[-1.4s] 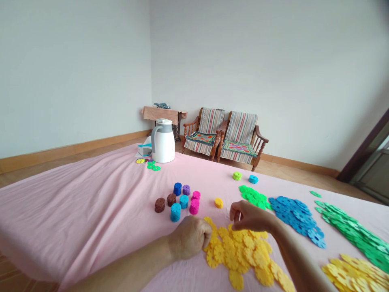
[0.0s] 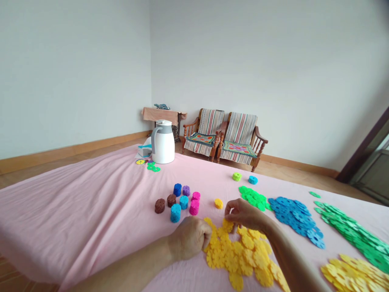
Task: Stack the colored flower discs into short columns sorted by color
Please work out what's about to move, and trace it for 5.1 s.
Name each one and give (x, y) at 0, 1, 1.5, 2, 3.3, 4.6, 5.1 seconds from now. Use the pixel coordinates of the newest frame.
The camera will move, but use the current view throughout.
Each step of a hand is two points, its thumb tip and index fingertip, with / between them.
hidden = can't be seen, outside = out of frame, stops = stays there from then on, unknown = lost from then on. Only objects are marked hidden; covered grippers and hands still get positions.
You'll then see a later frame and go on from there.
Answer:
yellow flower disc: (229, 222) (219, 200) hidden hidden hidden hidden hidden
left hand: (199, 240)/(202, 252) (199, 240)/(202, 252) (199, 240)/(203, 253) (199, 240)/(202, 252) (213, 219)/(213, 193) (213, 222)/(217, 193) (212, 222)/(217, 194)
right hand: (229, 220)/(227, 221) (224, 197)/(224, 199) (231, 210)/(230, 210) (230, 215)/(231, 215) (233, 207)/(227, 208) (225, 208)/(220, 194) (221, 206)/(218, 192)

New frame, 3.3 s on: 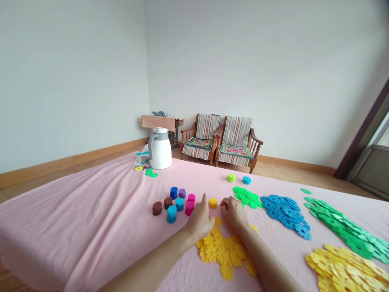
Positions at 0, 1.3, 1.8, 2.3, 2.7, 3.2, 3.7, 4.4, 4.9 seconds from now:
yellow flower disc: (218, 221) hidden hidden (219, 221) (219, 199) (215, 202) hidden hidden hidden
left hand: (208, 218)/(208, 194) (208, 221)/(212, 194) (208, 222)/(211, 194) (208, 222)/(214, 196) (207, 222)/(215, 211) (208, 222)/(215, 211) (208, 223)/(216, 214) (207, 219)/(217, 207) (204, 216)/(214, 204)
right hand: (228, 206)/(222, 208) (220, 207)/(215, 195) (216, 205)/(213, 193) (226, 227)/(222, 219) (221, 199)/(224, 200) (218, 199)/(219, 200) (226, 209)/(220, 211) (223, 218)/(218, 221) (220, 235)/(217, 230)

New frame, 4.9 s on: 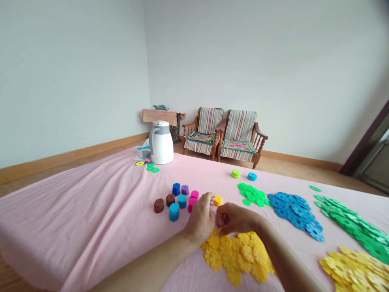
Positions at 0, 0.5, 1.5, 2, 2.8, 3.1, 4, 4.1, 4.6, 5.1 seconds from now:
yellow flower disc: (221, 233) (222, 232) (223, 206) (219, 197) hidden hidden hidden hidden hidden hidden
yellow flower disc: hidden hidden (220, 216) (220, 216) (222, 215) (223, 193) hidden hidden hidden hidden
left hand: (207, 214)/(218, 202) (207, 215)/(218, 205) (207, 215)/(218, 206) (207, 216)/(218, 206) (208, 215)/(218, 206) (209, 216)/(219, 205) (206, 211)/(215, 199) (205, 207)/(214, 195) stops
right hand: (224, 235)/(221, 229) (230, 238)/(224, 233) (227, 203)/(228, 205) (222, 196)/(223, 198) (225, 216)/(225, 211) (226, 192)/(229, 195) (222, 197)/(221, 190) (218, 202)/(216, 189) stops

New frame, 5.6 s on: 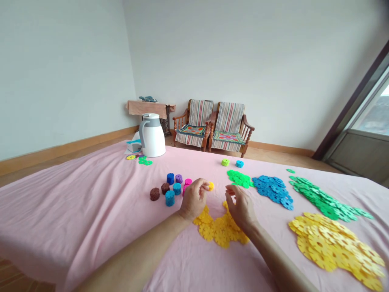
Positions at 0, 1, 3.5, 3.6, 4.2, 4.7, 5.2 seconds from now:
right hand: (229, 195)/(226, 190) (239, 192)/(236, 192) (237, 201)/(231, 196) stops

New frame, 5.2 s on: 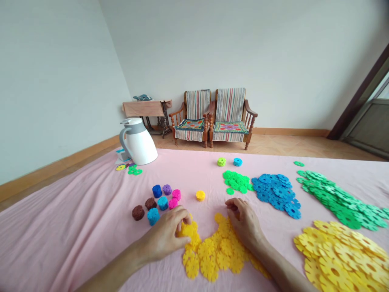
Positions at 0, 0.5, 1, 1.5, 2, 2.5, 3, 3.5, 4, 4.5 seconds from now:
short stack of yellow flower discs: (201, 195) (200, 195) (200, 195) (200, 195) (200, 195) (200, 195) (200, 195) (200, 195) (200, 194) (191, 189)
left hand: (183, 236)/(189, 227) (201, 197)/(203, 193) (196, 198)/(199, 184) (188, 212)/(194, 186) (189, 212)/(195, 185) (188, 212)/(194, 184) (189, 212)/(195, 183) (184, 217)/(193, 203) (181, 221)/(190, 219) (181, 223)/(191, 219)
right hand: (234, 213)/(227, 207) (234, 213)/(227, 207) (234, 212)/(226, 208) (216, 201)/(208, 201) (212, 203)/(207, 205) (212, 201)/(206, 203) (212, 203)/(205, 205) (210, 201)/(205, 188) (205, 199)/(201, 185) (197, 193)/(192, 181)

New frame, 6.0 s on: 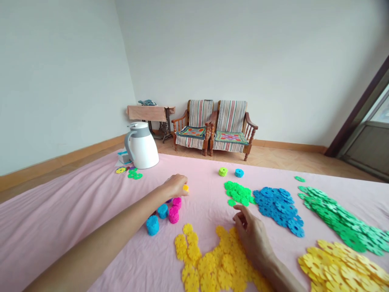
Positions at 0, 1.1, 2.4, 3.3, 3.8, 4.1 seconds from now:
left hand: (187, 194)/(186, 186) (187, 194)/(188, 189) (185, 196)/(192, 193) (185, 193)/(191, 193) (186, 193)/(191, 185) (185, 193)/(192, 189)
right hand: (239, 219)/(233, 210) (238, 219)/(230, 216) (238, 220)/(230, 219) stops

